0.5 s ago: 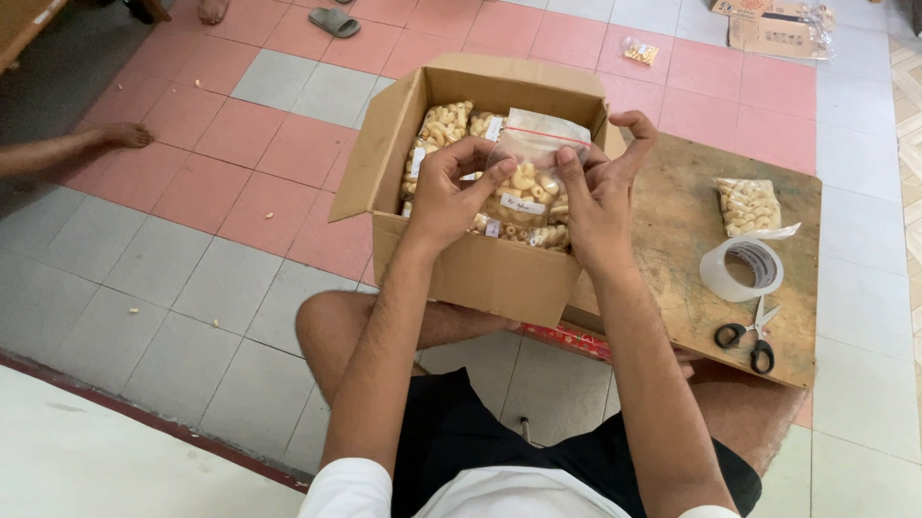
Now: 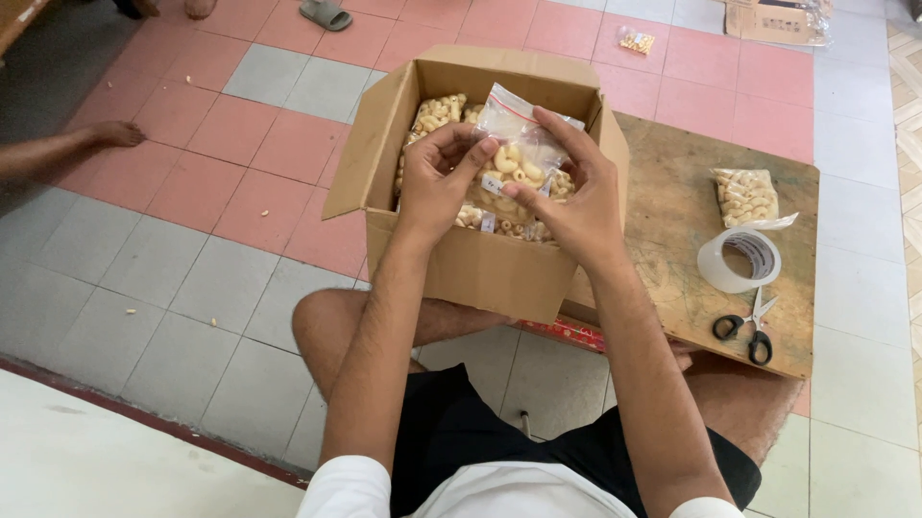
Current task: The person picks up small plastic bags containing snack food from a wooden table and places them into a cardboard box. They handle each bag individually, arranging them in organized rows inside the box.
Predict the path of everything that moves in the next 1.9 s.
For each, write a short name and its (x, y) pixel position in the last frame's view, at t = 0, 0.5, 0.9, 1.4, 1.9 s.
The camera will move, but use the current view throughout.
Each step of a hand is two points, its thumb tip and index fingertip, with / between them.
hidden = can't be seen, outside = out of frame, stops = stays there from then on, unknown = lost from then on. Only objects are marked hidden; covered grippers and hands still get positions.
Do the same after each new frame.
left hand: (500, 141)/(496, 140) (487, 132)/(479, 131) (484, 135)/(444, 103) (500, 150)/(451, 111) (519, 172)/(489, 118)
right hand: (495, 194)/(535, 109) (485, 205)/(533, 112) (482, 212)/(490, 131) (487, 200)/(502, 122) (498, 182)/(543, 99)

